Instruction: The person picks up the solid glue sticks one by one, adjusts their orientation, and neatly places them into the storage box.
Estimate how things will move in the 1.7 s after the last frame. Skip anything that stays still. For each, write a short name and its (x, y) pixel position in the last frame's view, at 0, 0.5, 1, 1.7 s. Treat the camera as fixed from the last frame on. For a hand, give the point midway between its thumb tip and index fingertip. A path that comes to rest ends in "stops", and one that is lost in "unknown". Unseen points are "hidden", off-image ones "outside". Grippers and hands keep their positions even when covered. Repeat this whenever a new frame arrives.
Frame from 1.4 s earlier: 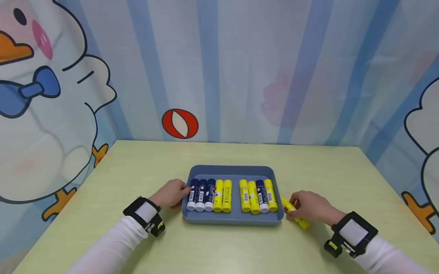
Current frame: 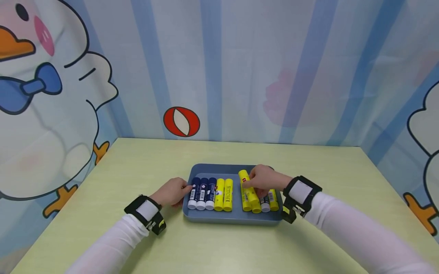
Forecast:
yellow glue stick: (248, 188) (241, 190) (238, 194) (238, 194)
right hand: (245, 184) (236, 183) (233, 183) (232, 181)

